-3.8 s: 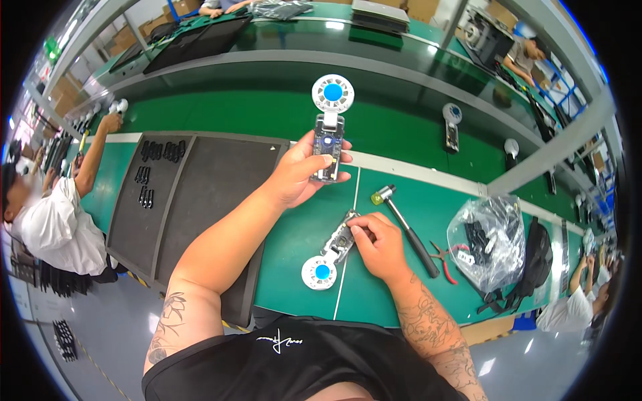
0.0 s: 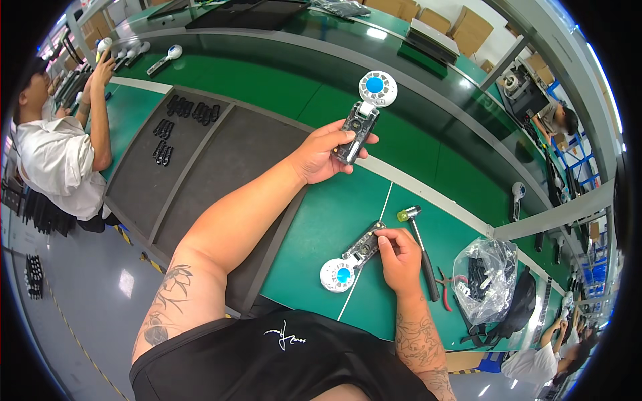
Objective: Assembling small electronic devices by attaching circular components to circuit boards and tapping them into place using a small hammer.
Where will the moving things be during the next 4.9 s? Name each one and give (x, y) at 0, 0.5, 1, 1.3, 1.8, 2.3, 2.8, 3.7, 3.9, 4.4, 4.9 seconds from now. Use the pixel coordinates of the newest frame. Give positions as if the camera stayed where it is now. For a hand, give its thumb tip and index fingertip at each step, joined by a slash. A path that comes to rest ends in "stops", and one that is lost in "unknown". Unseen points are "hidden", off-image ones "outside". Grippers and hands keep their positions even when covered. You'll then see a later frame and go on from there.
white-headed handheld fan: (364, 115) (367, 116) (370, 117) (354, 100) (321, 83) (318, 83) (320, 86) (362, 96) (370, 103) (427, 136) (427, 136)
white-headed handheld fan: (351, 259) (351, 259) (351, 259) (351, 259) (351, 259) (351, 259) (351, 259) (351, 259) (351, 259) (356, 255) (408, 212)
left hand: (350, 136)/(365, 125) (352, 139)/(367, 127) (352, 137)/(370, 127) (337, 116)/(359, 111) (312, 100)/(332, 92) (308, 101)/(328, 94) (310, 103)/(330, 95) (362, 113)/(354, 99) (367, 138)/(359, 121) (323, 209)/(327, 194) (365, 242)/(376, 215)

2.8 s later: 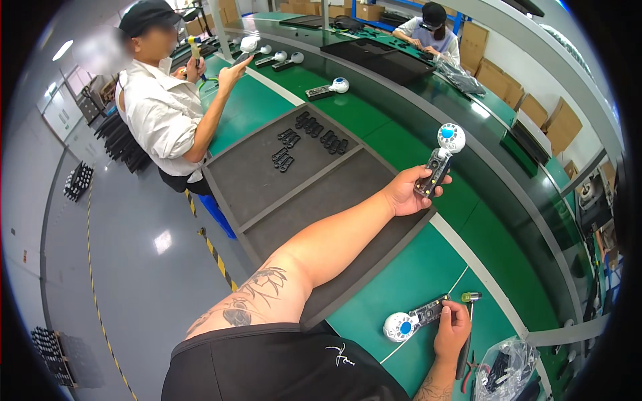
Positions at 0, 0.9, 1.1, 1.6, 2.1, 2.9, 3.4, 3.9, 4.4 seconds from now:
white-headed handheld fan: (440, 160) (465, 177) (470, 186) (542, 272) stops
white-headed handheld fan: (415, 319) (415, 319) (415, 319) (419, 313) (478, 291) (468, 305) (449, 292) stops
white-headed handheld fan: (329, 89) (329, 89) (329, 89) (329, 89) (329, 89) (329, 89) (388, 119) (334, 107) (298, 149)
left hand: (427, 171)/(443, 169) (460, 192)/(457, 177) (457, 216)/(454, 198) (408, 266)/(416, 255) (434, 304)/(449, 285) (437, 296)/(446, 284) (372, 131)/(365, 119) (324, 132)/(314, 123) (281, 169)/(276, 158)
right hand: (445, 310)/(443, 306) (443, 307)/(441, 302) (443, 309)/(443, 300) (436, 312)/(433, 299) (452, 314)/(479, 300) (435, 329)/(470, 309) (430, 324)/(453, 306) (433, 326)/(454, 306) (433, 321)/(455, 299)

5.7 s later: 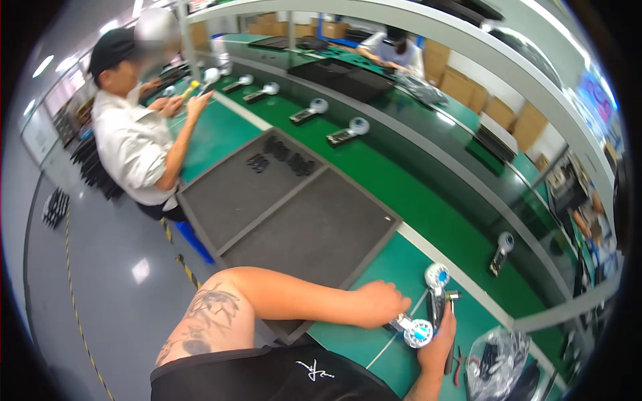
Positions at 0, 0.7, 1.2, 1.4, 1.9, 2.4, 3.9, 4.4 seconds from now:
white-headed handheld fan: (436, 293) (454, 298) stops
white-headed handheld fan: (405, 326) (403, 349) (445, 256) (447, 266) (443, 270) (440, 269) (435, 268) (431, 271)
small yellow-tipped hammer: (451, 331) (451, 331) (451, 331) (451, 331) (451, 331) (454, 321) (461, 318) (467, 320)
small black plastic ring plate: hidden hidden (461, 307) (450, 300) (439, 285) (434, 284) (438, 285) (431, 282)
left hand: (386, 310)/(392, 305) (388, 327)/(407, 317) (433, 290)/(443, 267) (431, 298)/(444, 267) (425, 300)/(446, 263) (425, 298)/(446, 272) (422, 301)/(449, 270) (428, 287)/(442, 274)
right hand: (428, 328)/(447, 304) (398, 340)/(390, 326) (462, 314)/(471, 297) (447, 303)/(461, 290) (433, 295)/(445, 283) (457, 317)/(461, 314) (454, 329)/(467, 310) (460, 324)/(469, 309)

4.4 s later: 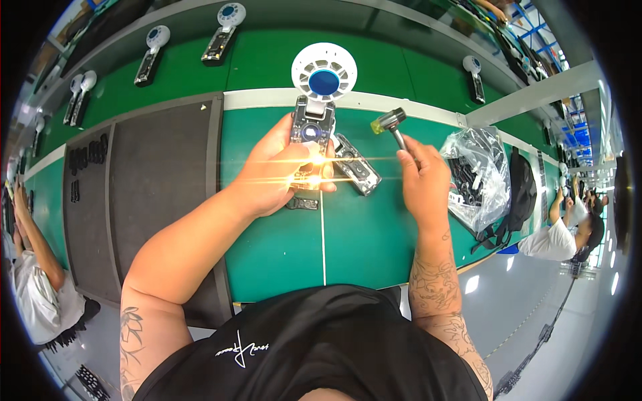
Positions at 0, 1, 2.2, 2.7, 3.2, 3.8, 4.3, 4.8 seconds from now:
white-headed handheld fan: (347, 158) (347, 158) (326, 158) (352, 216) (329, 242) (564, 151) (531, 81) (541, 73)
white-headed handheld fan: (317, 115) (298, 93) (490, 72) stops
small yellow-tipped hammer: (407, 154) (406, 173) stops
small black plastic ring plate: (312, 143) (292, 122) hidden hidden hidden hidden hidden hidden
left hand: (311, 154)/(322, 120) (294, 126)/(306, 100) (304, 158)/(323, 119) (308, 193)/(305, 119) (310, 219)/(306, 133) (453, 230)/(466, 221) (476, 199)/(476, 196) (470, 203)/(473, 201)
right hand: (400, 161)/(400, 138) (394, 160)/(400, 131) (335, 190)/(343, 155) (347, 217)/(342, 170) (325, 255)/(334, 196) (563, 184)/(564, 170) (509, 88)/(508, 91) (493, 43)/(493, 44)

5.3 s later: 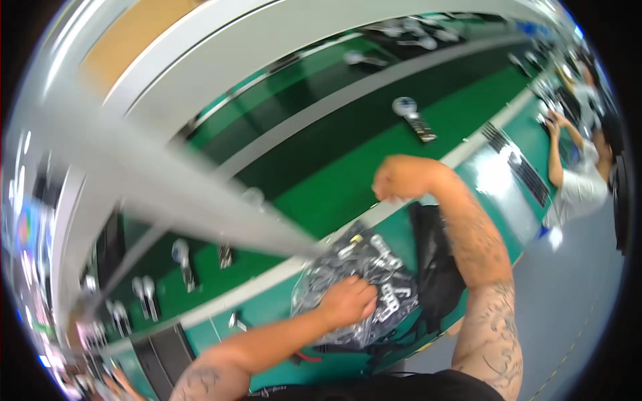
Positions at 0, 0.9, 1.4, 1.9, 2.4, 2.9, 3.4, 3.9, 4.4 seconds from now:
white-headed handheld fan: (150, 297) (150, 297) (155, 295) (172, 351) (182, 345) (184, 351) stops
small yellow-tipped hammer: (251, 332) (251, 332) (251, 332) (251, 332) (251, 332) (251, 332) (251, 332) (251, 332) (273, 317)
small black plastic ring plate: (188, 388) (188, 388) (187, 375) (153, 391) (172, 394) outside outside (166, 391) (163, 388)
left hand: (374, 295)/(372, 292) (172, 304)/(168, 299) (168, 297)/(172, 291) (192, 357)/(189, 332) (194, 335)/(206, 338) (197, 339)/(209, 342) (217, 364)/(207, 331) (222, 355)/(200, 334) (214, 361)/(206, 332)
right hand: (390, 187)/(388, 196) (283, 335)/(272, 324) (244, 349)/(235, 340) (228, 345)/(225, 338) (249, 355)/(243, 347) (240, 361)/(235, 353) (225, 357)/(219, 343) (222, 352)/(216, 339) (273, 313)/(266, 300)

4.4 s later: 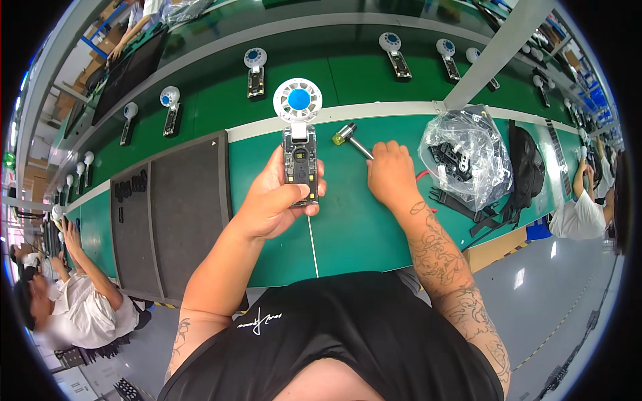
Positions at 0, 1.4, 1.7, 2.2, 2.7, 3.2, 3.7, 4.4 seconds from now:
white-headed handheld fan: (300, 140) (295, 135) (287, 145) (336, 151) (306, 140) (305, 135) (312, 160) (310, 151)
small yellow-tipped hammer: (379, 164) (355, 165) (390, 161) (387, 113) (355, 166) (349, 172) (389, 167) (375, 192)
small black plastic ring plate: (300, 166) (298, 165) (291, 174) (326, 174) (306, 173) (306, 180) (306, 187) (309, 175)
left hand: (303, 193)/(308, 143) (306, 190)/(303, 141) (291, 163)/(300, 142) (329, 179)/(332, 161) (314, 186)/(316, 156) (312, 181)/(311, 149) (302, 171)/(310, 153) (308, 180)/(320, 147)
right hand: (374, 162)/(378, 141) (362, 176)/(346, 153) (391, 177)/(384, 152) (364, 162)/(369, 130) (357, 177)/(341, 154) (362, 191)/(346, 168) (387, 185)/(384, 164) (367, 190)/(363, 182)

